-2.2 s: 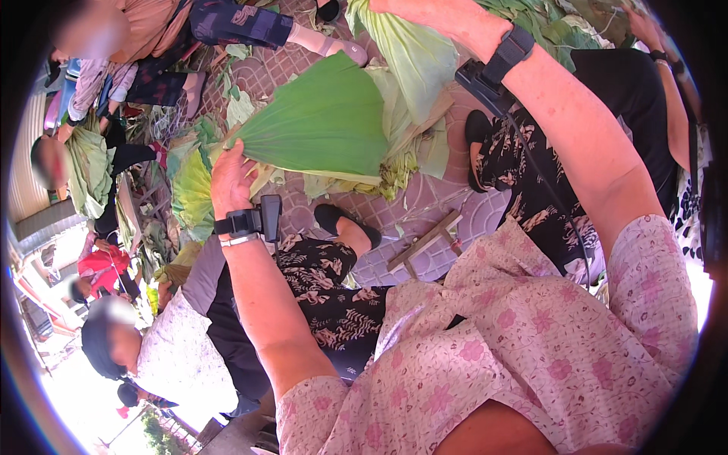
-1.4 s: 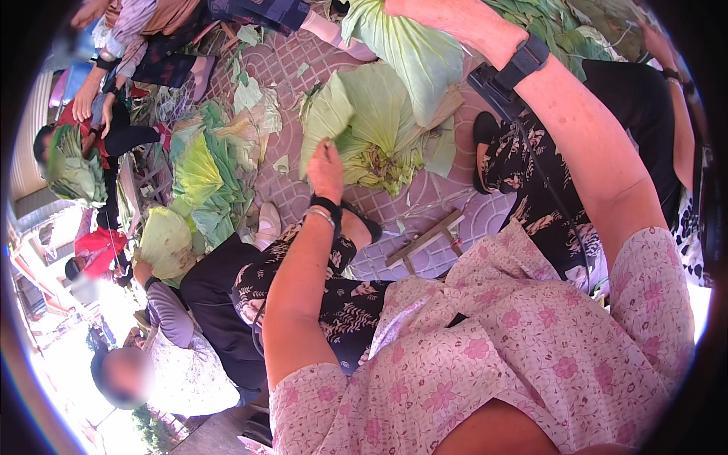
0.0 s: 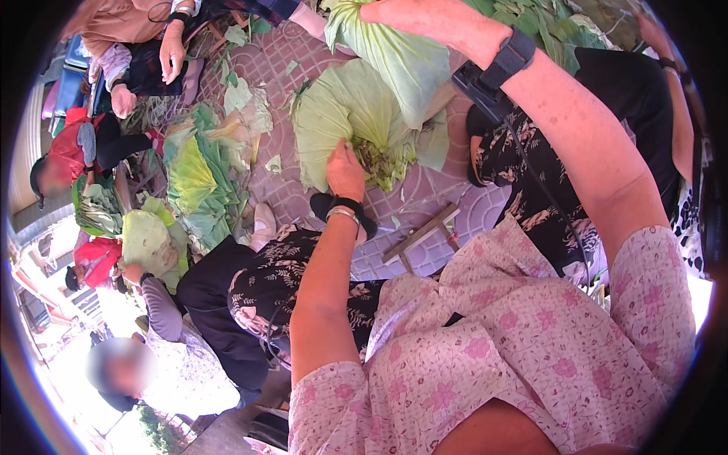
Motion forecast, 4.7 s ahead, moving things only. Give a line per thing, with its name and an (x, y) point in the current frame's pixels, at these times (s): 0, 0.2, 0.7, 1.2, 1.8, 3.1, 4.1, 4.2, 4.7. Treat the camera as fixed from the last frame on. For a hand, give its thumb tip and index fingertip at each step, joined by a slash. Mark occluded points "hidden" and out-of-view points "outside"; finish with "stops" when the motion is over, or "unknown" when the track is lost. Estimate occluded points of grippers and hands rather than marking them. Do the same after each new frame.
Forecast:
green lotus leaf with pale underside: (330, 119) (307, 109) (340, 119) (338, 162) (338, 162) (338, 162) (338, 162) (338, 162) hidden
green lotus leaf with pale underside: (400, 63) (401, 64) (401, 67) (371, 95) (374, 104) (393, 48) outside outside (405, 65)
large lotus leaf with dry beige underside: hidden hidden hidden hidden hidden (419, 40) (427, 21) (431, 20) (443, 21)
left hand: (346, 148)/(342, 139) (308, 135)/(301, 130) (380, 150)/(358, 137) (315, 92)/(334, 102) (325, 93)/(342, 88) (294, 118)/(294, 109) (320, 82)/(319, 71) (341, 84)/(341, 74) (371, 130)/(370, 121)
right hand: (364, 8)/outside (363, 10)/outside (360, 13)/(369, 2) (348, 61)/(336, 47) (341, 82)/(332, 66) outside outside outside outside

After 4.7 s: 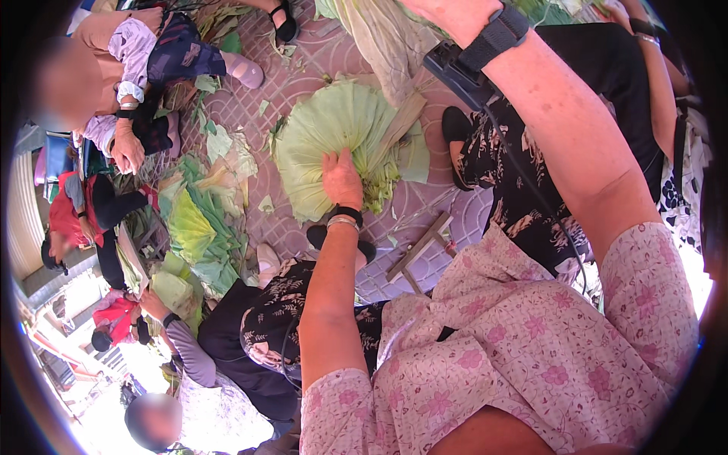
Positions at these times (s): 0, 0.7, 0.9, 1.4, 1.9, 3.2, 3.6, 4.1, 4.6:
green lotus leaf with pale underside: (336, 131) (325, 143) (321, 147) (312, 152) (321, 190) stops
large lotus leaf with dry beige underside: (387, 43) (383, 69) (379, 71) (377, 74) (363, 84) (300, 84) (353, 141) (294, 82) (308, 78)
left hand: (349, 159)/(346, 150) (315, 181)/(301, 180) (310, 178)/(302, 180) (305, 175)/(291, 179) (286, 197)/(276, 196) (255, 137)/(287, 122) (259, 147)/(283, 123) (269, 144)/(288, 123) (271, 149)/(284, 134)
right hand: outside outside outside outside (309, 7)/(309, 4) (293, 162)/(290, 134) (289, 114)/(288, 105) (305, 134)/(286, 127) (323, 148)/(300, 144)

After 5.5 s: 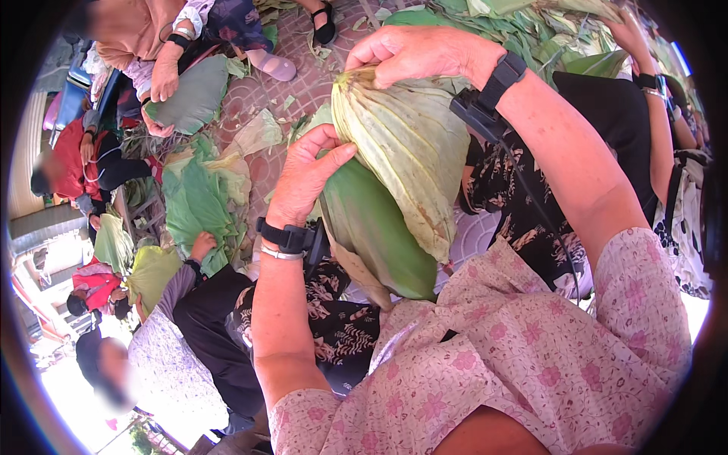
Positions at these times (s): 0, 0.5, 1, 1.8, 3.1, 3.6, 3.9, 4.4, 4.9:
large lotus leaf with dry beige underside: (407, 154) (405, 144) (401, 133) (379, 113) (371, 81) (342, 51) (334, 60) (385, 99) (377, 178)
green lotus leaf with gray-brown patch: (373, 233) (359, 241) (352, 220) (341, 213) (341, 190) (379, 188) (384, 183) (406, 202) hidden
left hand: (352, 149)/(352, 140) (353, 170)/(351, 168) (349, 144)/(341, 122) (292, 141)/(291, 133) (278, 139)/(273, 125) (332, 153)/(342, 139) (327, 139)/(298, 110) (321, 131)/(331, 126) (282, 128)/(293, 127)
right hand: (381, 87)/(348, 85) (378, 84)/(365, 77) (362, 128)/(347, 121) (407, 67)/(403, 53) outside (347, 128)/(299, 106) (347, 127)/(306, 97) (347, 147)/(327, 123) (371, 103)/(362, 91)

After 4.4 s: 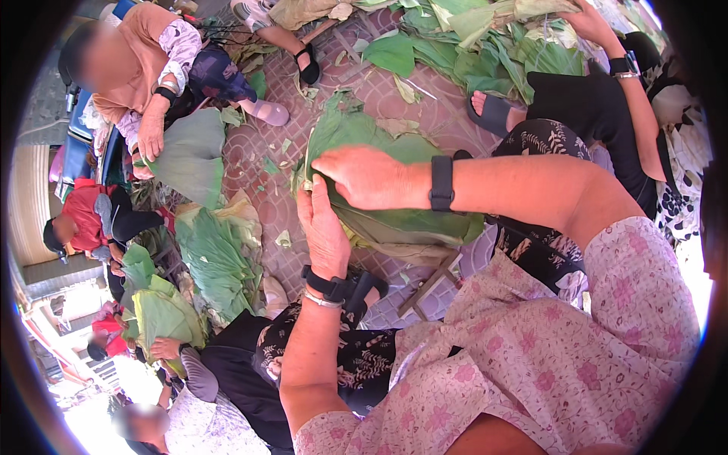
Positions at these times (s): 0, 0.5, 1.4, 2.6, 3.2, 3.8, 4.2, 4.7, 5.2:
large lotus leaf with dry beige underside: (370, 136) (373, 213) (370, 223) (352, 208) (370, 235) (377, 215) (388, 197) (379, 177) (345, 148)
green lotus leaf with gray-brown patch: (404, 231) hidden hidden hidden hidden hidden (355, 304) (363, 292) (339, 258)
left hand: (315, 177)/(324, 170) (279, 179)/(289, 176) (263, 196)/(267, 193) (246, 203)/(250, 207) (305, 185)/(316, 183) (327, 191)/(338, 191) (341, 214)/(345, 201) (332, 216)/(335, 197) (243, 201)/(255, 200)
right hand: (342, 188)/(321, 167) (357, 143)/(348, 132) (350, 126)/(347, 118) (359, 80)/(351, 73) (327, 178)/(318, 163) (331, 146)/(331, 140) (339, 115)/(340, 112) (342, 78)/(345, 72) (359, 38)/(363, 37)

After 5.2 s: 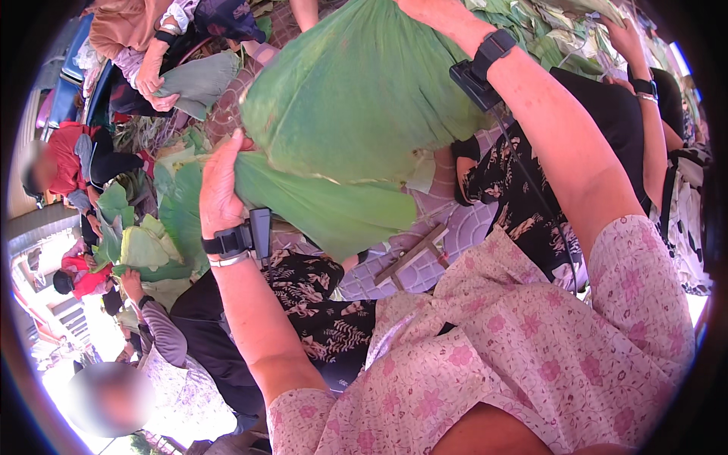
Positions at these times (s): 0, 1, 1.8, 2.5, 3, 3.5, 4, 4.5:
large lotus leaf with dry beige underside: (353, 97) (345, 131) (327, 120) (346, 133) (341, 133) (332, 181) stops
green lotus leaf with gray-brown patch: (330, 210) (218, 190) (391, 174) (414, 77) (416, 77) (412, 89) (390, 135) (379, 103)
left hand: (235, 134)/(247, 136) (116, 216)/(127, 211) (313, 126)/(327, 131) (316, 162)/(318, 167) (321, 175)/(311, 183) (316, 114)/(310, 116) (339, 108)/(345, 94) (297, 123)/(300, 111)
right hand: outside (367, 159)/(359, 157) (380, 167)/(376, 146) (407, 54)/(410, 37) (413, 47)/(421, 32) (369, 47)/(367, 40) (340, 91)/(338, 82) (359, 24)/(354, 19)

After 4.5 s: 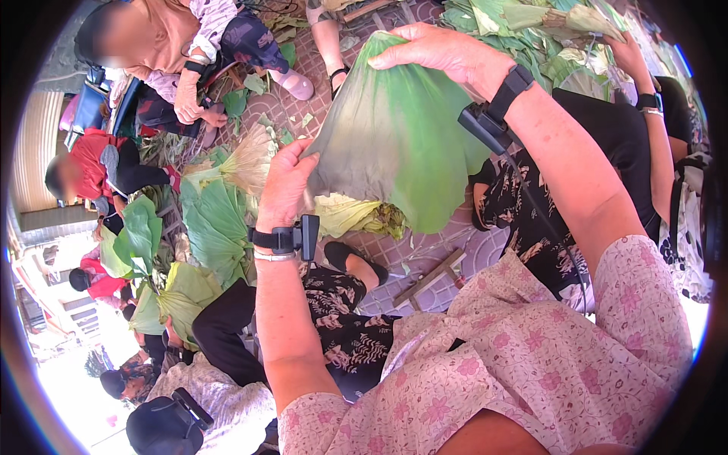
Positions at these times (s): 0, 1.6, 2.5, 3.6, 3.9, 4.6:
green lotus leaf with gray-brown patch: (392, 136) (344, 192) (338, 175) (397, 186) (399, 162) (397, 132)
left hand: (319, 154)/(321, 143) (256, 143)/(266, 137) unknown
right hand: (371, 65)/(367, 58) (377, 164)/(374, 160) (389, 118)/(389, 116) (354, 143)/(350, 137) (358, 104)/(357, 101) (396, 46)/(396, 45)

